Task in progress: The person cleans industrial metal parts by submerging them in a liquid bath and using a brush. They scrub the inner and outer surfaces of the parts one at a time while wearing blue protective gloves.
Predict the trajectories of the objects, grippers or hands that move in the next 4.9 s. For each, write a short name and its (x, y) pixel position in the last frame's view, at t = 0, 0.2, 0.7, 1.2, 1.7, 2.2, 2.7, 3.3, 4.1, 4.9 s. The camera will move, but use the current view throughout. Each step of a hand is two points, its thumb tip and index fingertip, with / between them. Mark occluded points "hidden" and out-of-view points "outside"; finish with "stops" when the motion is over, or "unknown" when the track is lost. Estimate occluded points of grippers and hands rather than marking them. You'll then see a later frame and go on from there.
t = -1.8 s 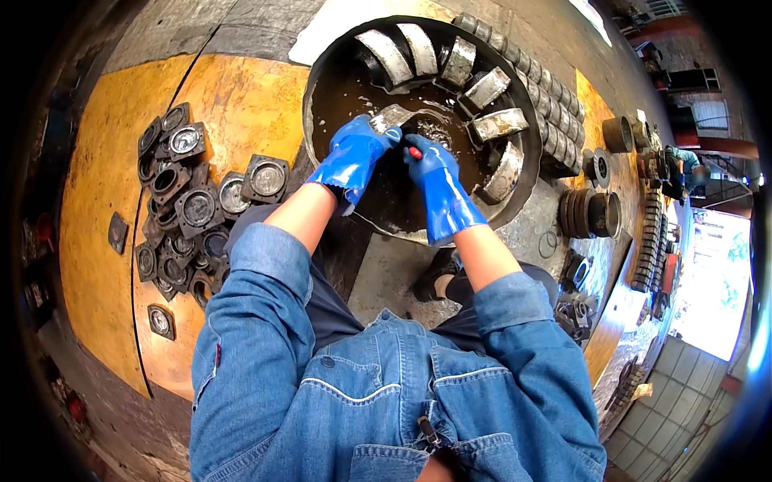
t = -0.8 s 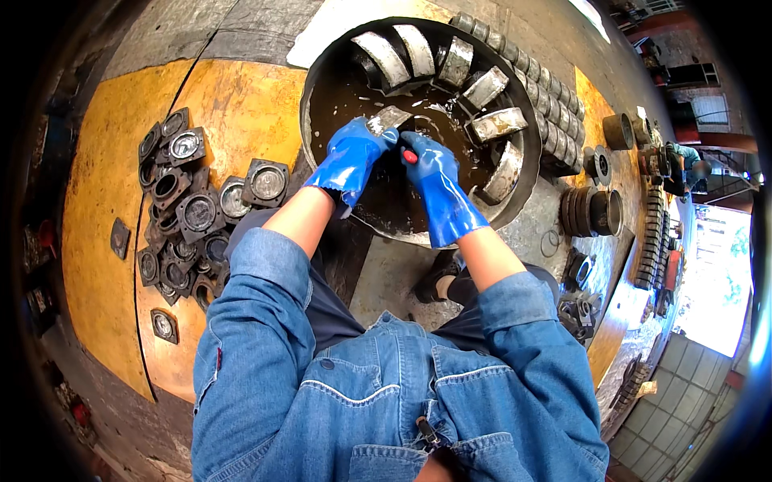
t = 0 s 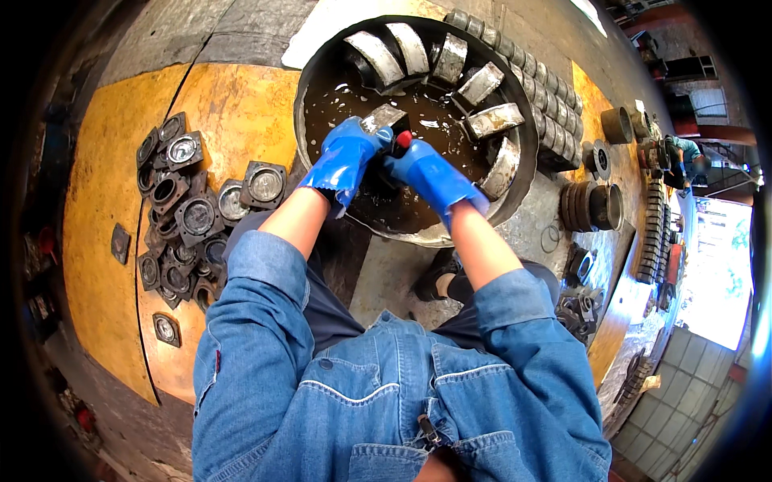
curved metal housing with bolt holes: (385, 124) (385, 124) (386, 124) (382, 124) (382, 127) (408, 150) (413, 160) (395, 161) (404, 161) (412, 158)
brush with red-tipped handle: (398, 147) (391, 151) (405, 146) (446, 153) (418, 189) (466, 157) (455, 175) (459, 159) (451, 149) (446, 121)
left hand: (386, 134)/(359, 130) (388, 132)/(367, 129) (387, 129)/(371, 124) (388, 132)/(368, 126) (381, 148)/(355, 121) (382, 163)/(383, 137) (405, 152)/(396, 120) (371, 95)/(385, 105) (382, 89)/(388, 100) (396, 96)/(410, 112)
right hand: (385, 165)/(394, 160) (391, 165)/(394, 155) (396, 154)/(402, 145) (442, 147)/(435, 150) (406, 181)/(399, 186) (478, 149)/(468, 144) (452, 165)/(439, 171) (466, 152)/(456, 150) (442, 144)/(444, 153) (444, 122)/(441, 111)

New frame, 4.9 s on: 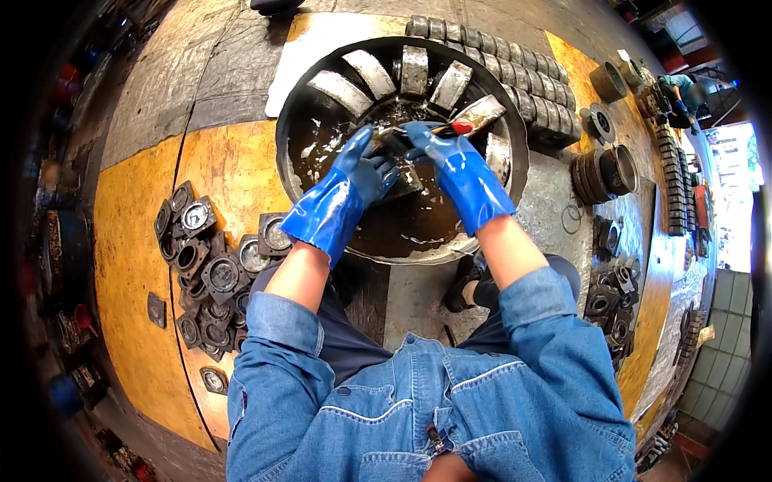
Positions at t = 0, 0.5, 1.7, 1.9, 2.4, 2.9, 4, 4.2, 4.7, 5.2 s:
curved metal housing with bolt holes: (399, 181) (380, 190) (401, 186) (401, 187) (402, 191) (403, 191) (351, 182) (357, 177) (359, 177) (365, 185)
brush with red-tipped handle: (420, 136) (402, 143) (431, 161) (429, 163) (437, 151) (434, 171) (374, 157) (413, 166) (377, 214) (396, 218)
left hand: (365, 126)/(387, 136) (392, 190)/(404, 201) (409, 202)/(390, 203) (411, 206)/(389, 204) (406, 220)/(383, 198) (411, 216)/(393, 203) (348, 185)/(355, 185) (359, 180)/(364, 182) (335, 172)/(336, 166) (352, 164)/(362, 176)
right hand: (417, 139)/(413, 128) (395, 141)/(398, 148) (427, 160)/(416, 163) (420, 168)/(419, 174) (442, 153)/(425, 148) (421, 175)/(428, 178) (363, 153)/(361, 158) (402, 166)/(397, 164) (359, 212)/(355, 209) (390, 212)/(376, 204)

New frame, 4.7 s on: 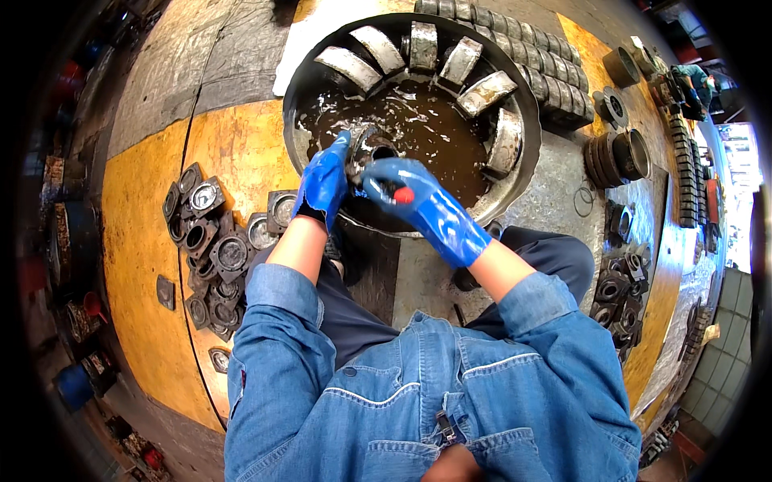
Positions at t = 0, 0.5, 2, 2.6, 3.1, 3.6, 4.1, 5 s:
curved metal housing with bolt holes: (370, 151) (376, 158) (367, 162) (378, 157) (379, 157) (377, 158) (374, 154) (385, 167)
brush with red-tipped handle: (388, 187) (408, 190) (423, 135) (416, 193) (452, 140) (435, 189) (406, 141) (451, 164)
left hand: (345, 145)/(347, 139) (363, 136)/(373, 149) (351, 140)/(358, 156) (360, 133)/(365, 155) (362, 134)/(367, 156) (362, 134)/(367, 151) (359, 144)/(357, 140) (395, 133)/(390, 138)
right hand: (369, 184)/(366, 181) (402, 184)/(388, 176) (422, 130)/(417, 137) (409, 195)/(408, 202) (439, 134)/(437, 141) (424, 184)/(421, 193) (386, 130)/(386, 132) (438, 160)/(436, 167)

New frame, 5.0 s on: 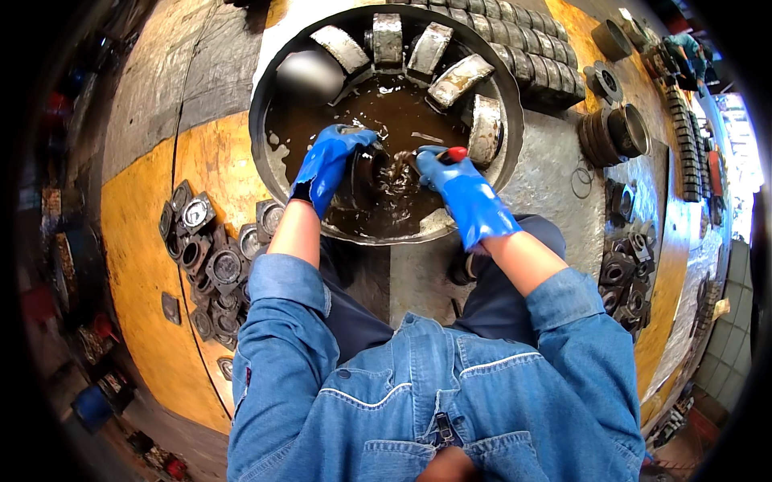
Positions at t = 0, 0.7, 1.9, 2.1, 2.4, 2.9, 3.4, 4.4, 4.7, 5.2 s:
curved metal housing with bolt holes: (363, 169) (412, 139) (380, 164) (383, 162) (383, 155) (374, 156) (360, 162) stops
brush with red-tipped handle: (434, 159) (451, 147) (414, 148) (419, 147) (425, 131) (440, 144) (419, 136) (418, 128) (412, 130) (405, 133)
left hand: (369, 133)/(367, 137) (426, 157)/(395, 120) (384, 188)/(359, 157) (387, 184)/(363, 158) (395, 183)/(386, 153) (372, 187)/(347, 159) (363, 194)/(344, 164) stops
right hand: (420, 156)/(420, 162) (438, 135)/(431, 136) (405, 144)/(399, 152) (408, 145)/(398, 151) (412, 124)/(407, 123) (425, 147)/(427, 153) (403, 138)/(404, 142) (404, 134)/(408, 131) (399, 138)/(402, 136) (402, 135)/(409, 134)

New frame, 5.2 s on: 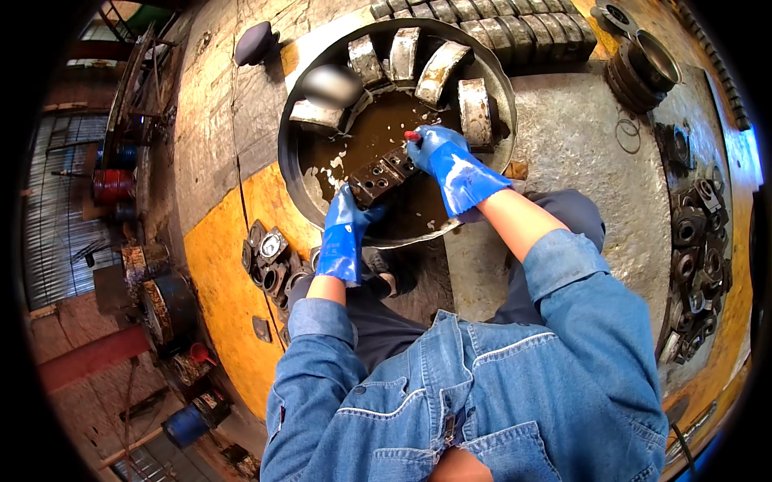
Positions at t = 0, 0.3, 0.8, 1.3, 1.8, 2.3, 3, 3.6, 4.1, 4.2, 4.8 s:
brush with red-tipped handle: (411, 141) (427, 129) (424, 139) (387, 138) (384, 152) (416, 117) (402, 149) (425, 116) (410, 146) (412, 147) (413, 140)
right hand: (407, 144)/(416, 140) (418, 135)/(429, 141) (426, 143)/(438, 144) (389, 148)/(395, 156) (381, 156)/(392, 157) (404, 125)/(409, 132) (399, 161)/(410, 163) (416, 116)/(419, 129) (402, 156)/(413, 164) (406, 161)/(419, 166) (411, 140)/(423, 154)

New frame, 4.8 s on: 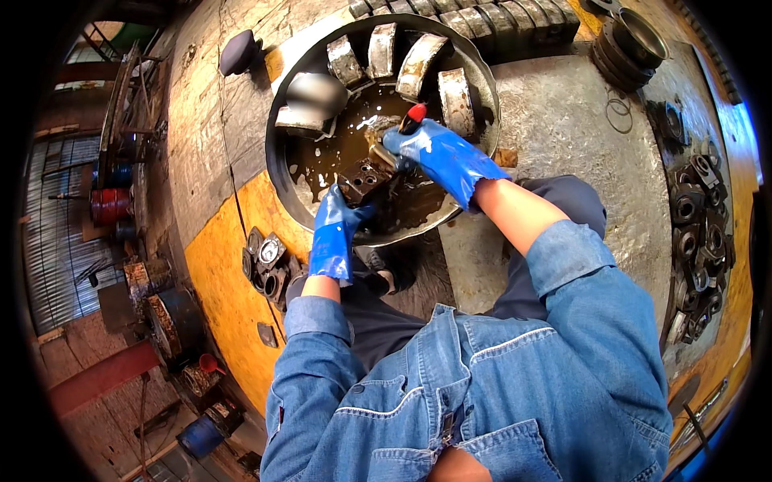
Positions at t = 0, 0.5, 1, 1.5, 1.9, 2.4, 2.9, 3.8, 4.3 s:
curved metal housing with bolt holes: (367, 178) (371, 177) (367, 181) (358, 185) (370, 178) (370, 154) (374, 176) (401, 191) (411, 190)
brush with red-tipped handle: (397, 136) (405, 137) (384, 139) (367, 154) (411, 139) (397, 132) (439, 105) (439, 105) hidden
left hand: (372, 204)/(353, 184) (376, 202)/(356, 184) (378, 200)/(356, 182) (379, 198)/(361, 181) (382, 199)/(358, 180) (397, 168)/(386, 166) (366, 172)/(365, 187) (381, 173)/(377, 151) (385, 171)/(384, 145)
right hand: (393, 137)/(406, 149) (402, 141)/(410, 144) (378, 146)/(378, 146) (360, 163)/(360, 164) (410, 150)/(422, 156) (411, 118)/(413, 118) (397, 207)/(412, 200) (383, 171)/(390, 176) (368, 181)/(393, 182)

